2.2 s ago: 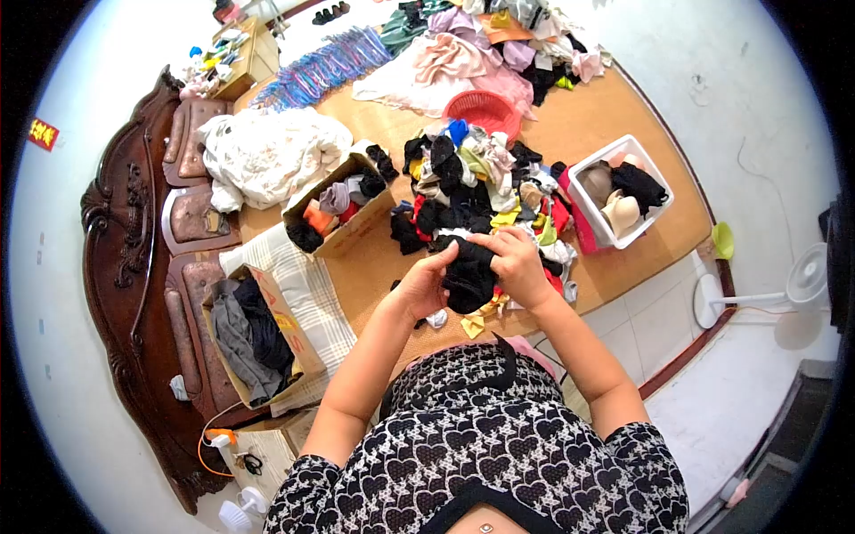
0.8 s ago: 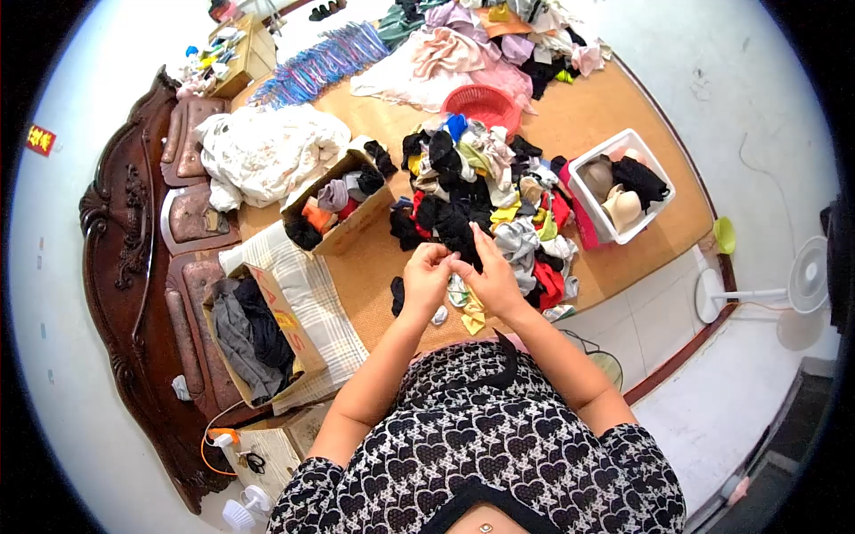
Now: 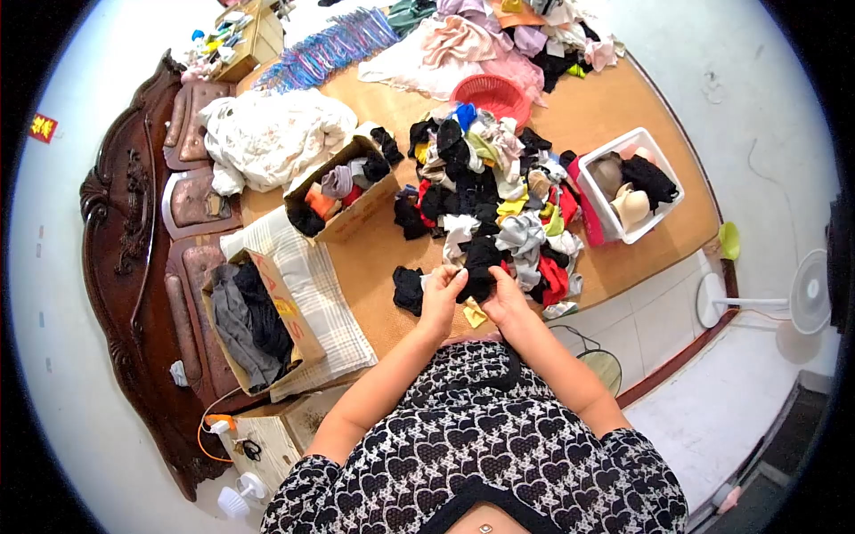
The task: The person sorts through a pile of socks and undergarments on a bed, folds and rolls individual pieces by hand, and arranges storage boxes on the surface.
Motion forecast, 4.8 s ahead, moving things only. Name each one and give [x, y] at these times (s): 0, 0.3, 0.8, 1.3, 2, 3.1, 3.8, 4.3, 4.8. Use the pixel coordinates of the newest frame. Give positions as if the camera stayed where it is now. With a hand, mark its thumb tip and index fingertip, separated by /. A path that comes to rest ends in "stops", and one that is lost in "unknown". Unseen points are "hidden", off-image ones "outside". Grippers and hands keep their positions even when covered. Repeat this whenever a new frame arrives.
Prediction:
small black underwear: [478, 271] [451, 285] [461, 276] [356, 189] [366, 178] stops
black lace underwear: [407, 288] [407, 288] [407, 288] [407, 288] [407, 288] [426, 276] [442, 261] [447, 219] [452, 198]
pale blue-grey sock: [521, 234] [521, 234] [521, 234] [521, 234] [527, 202] [551, 172] stops
left hand: [464, 271]/[463, 275] [431, 254]/[439, 258] [441, 262]/[454, 266] [365, 183]/[349, 176] [446, 226]/[456, 228] [407, 270]/[418, 278] [414, 277]/[416, 275] [399, 242]/[393, 219] [384, 188]/[391, 184]
right hand: [487, 263]/[479, 261] [460, 274]/[451, 275] [466, 265]/[458, 262] [483, 269]/[475, 270] [522, 198]/[525, 195] [501, 204]/[498, 217] [466, 243]/[460, 250] [499, 201]/[505, 189] [514, 202]/[518, 193]

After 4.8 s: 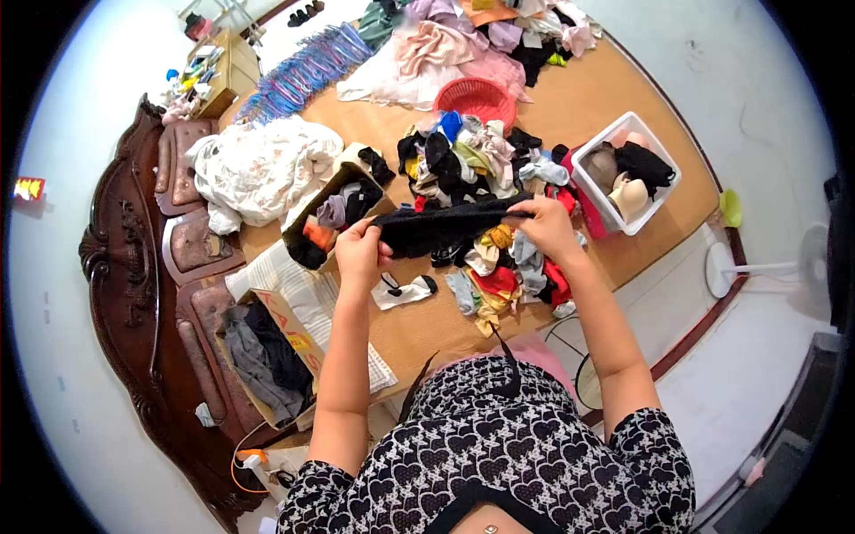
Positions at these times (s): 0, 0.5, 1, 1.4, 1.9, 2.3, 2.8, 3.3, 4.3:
black lace underwear: [448, 227] [455, 226] [471, 251] [463, 265] [447, 238] [465, 294] [459, 256] [442, 279] [451, 266]
left hand: [378, 226]/[384, 220] [363, 237]/[378, 222] [402, 268]/[407, 263] [379, 241]/[397, 250] [449, 255]/[438, 228] [460, 273]/[466, 255] [464, 279]/[456, 251] [408, 236]/[416, 231] [446, 280]/[447, 275]
right hand: [511, 222]/[513, 212] [542, 184]/[533, 196] [553, 194]/[544, 201] [538, 217]/[528, 223] [474, 248]/[449, 249] [468, 279]/[464, 252] [480, 249]/[463, 235] [460, 324]/[454, 309] [463, 288]/[460, 285]

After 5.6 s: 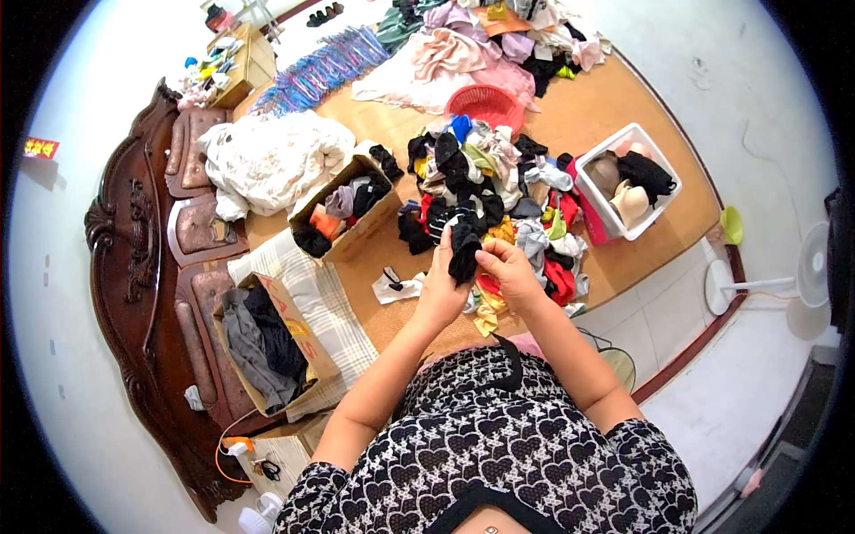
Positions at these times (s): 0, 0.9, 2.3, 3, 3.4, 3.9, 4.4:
black lace underwear: [462, 251] [468, 265] [419, 272] [330, 231] stops
bunch of green, white and grey socks: hidden hidden [536, 237] [536, 237] [536, 237] [474, 236] [437, 220]
black sock with white stripes: [445, 220] [445, 220] [445, 220] [445, 220] [467, 215] [423, 269] [428, 255]
left hand: [477, 271]/[444, 225] [455, 263]/[459, 255] [407, 258]/[417, 256] [407, 237]/[402, 228] [468, 241]/[461, 226] [430, 291]/[426, 281] [499, 252]/[491, 220]
right hand: [477, 255]/[476, 256] [490, 248]/[483, 250] [460, 286]/[453, 287] [521, 273]/[526, 263] [525, 254]/[540, 232] [488, 261]/[483, 237] [539, 262]/[553, 237]

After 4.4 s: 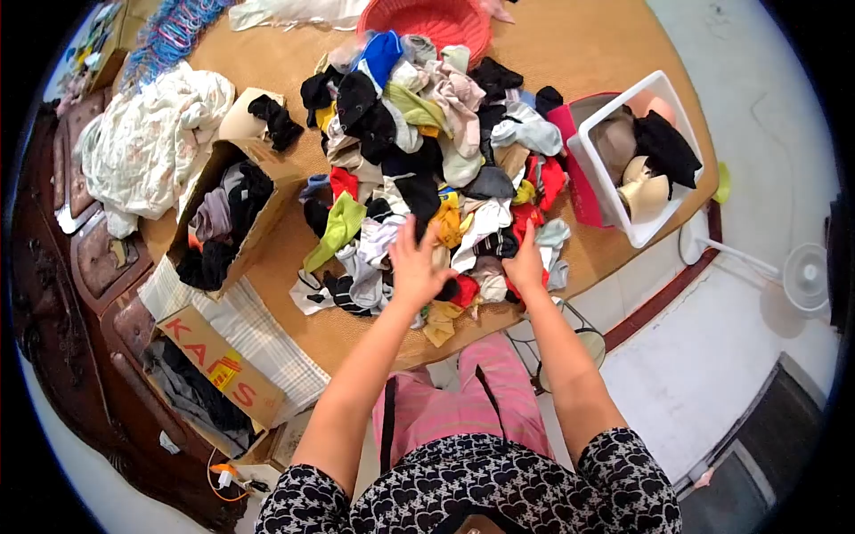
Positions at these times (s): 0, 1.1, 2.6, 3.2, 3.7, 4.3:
red plastic basket: [425, 24] [425, 24] [425, 24] [425, 24] [420, 30] [453, 43]
bunch of pale patterned socks: hidden hidden [354, 104] [337, 166] [393, 218] [393, 218]
left hand: [451, 269]/[437, 224] [376, 300]/[353, 278] [357, 188]/[338, 161] [376, 215]/[376, 216] [347, 112]/[326, 82] [428, 260]/[442, 256]
right hand: [507, 261]/[528, 224] [542, 253]/[548, 239] [423, 144]/[433, 110] [512, 154]/[523, 141] [438, 66]/[440, 76] [478, 132]/[483, 115]

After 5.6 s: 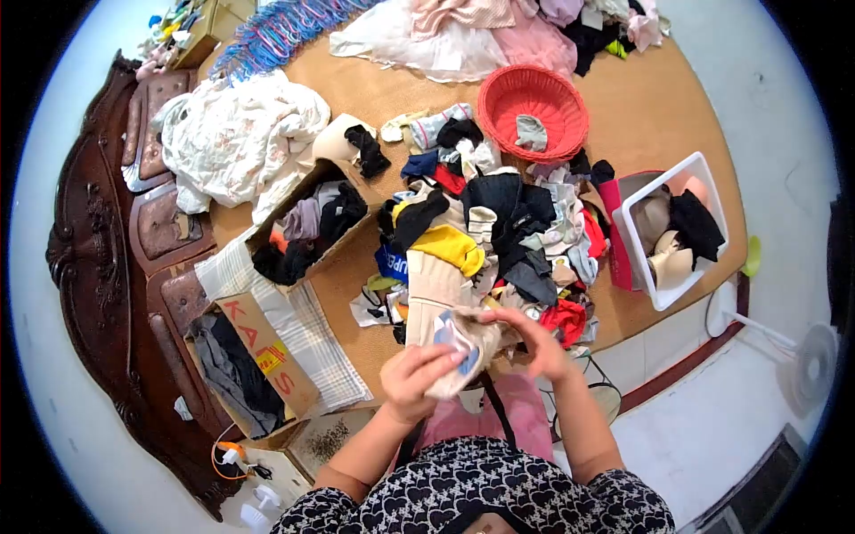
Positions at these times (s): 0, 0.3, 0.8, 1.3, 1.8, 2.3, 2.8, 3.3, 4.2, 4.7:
beige undershorts: [448, 327] [441, 393] [561, 384] [438, 416] [433, 417] [379, 421] [215, 399] [237, 385] stops
large dark navy garment: [505, 207] [505, 207] [505, 207] [505, 207] [505, 207] [505, 207] [505, 207] [505, 207] [488, 209] [451, 217]
left hand: [453, 370]/[460, 355] [456, 441]/[455, 435] [421, 391]/[428, 381] [319, 397]/[341, 395] [256, 401]/[280, 379] [393, 463]/[408, 412] [232, 412]/[200, 407] [274, 391]/[253, 376] [424, 408]/[428, 397] [431, 348]/[438, 336]
right hand: [523, 375]/[492, 312] [469, 408]/[466, 389] [617, 443]/[626, 419] [504, 426]/[505, 403] [430, 431]/[444, 383] [396, 411]/[398, 365] [354, 421]/[358, 407] [375, 410]/[378, 402] [496, 205]/[521, 190] [461, 277]/[451, 275]

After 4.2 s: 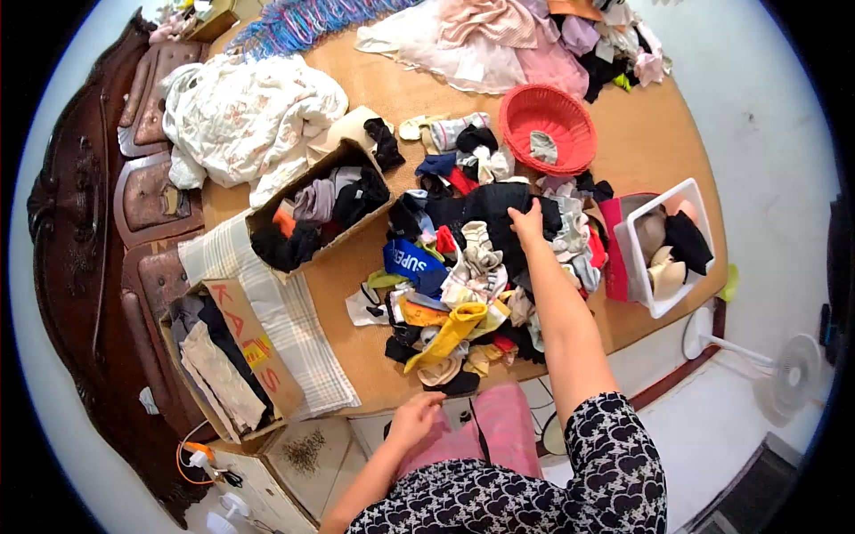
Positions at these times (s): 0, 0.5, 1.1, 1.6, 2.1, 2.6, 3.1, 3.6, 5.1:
large dark navy garment: [501, 214] [487, 207] [488, 207] [443, 352] [486, 379] [448, 442] [429, 426] [579, 398] [458, 441]
left hand: [438, 408]/[442, 395] [452, 341]/[457, 330] [440, 384]/[445, 374] [448, 363]/[460, 330] [416, 361]/[424, 336] [434, 426]/[452, 380] [363, 413]/[421, 384] [411, 369]/[447, 369] [386, 414]/[420, 388]
right hand: [509, 210]/[533, 199] [492, 267]/[482, 265] [480, 221]/[470, 220] [515, 383]/[521, 332] [622, 375]/[559, 351] [519, 469]/[494, 425] [554, 389]/[511, 376] [651, 388]/[611, 355] [582, 407]/[510, 385]

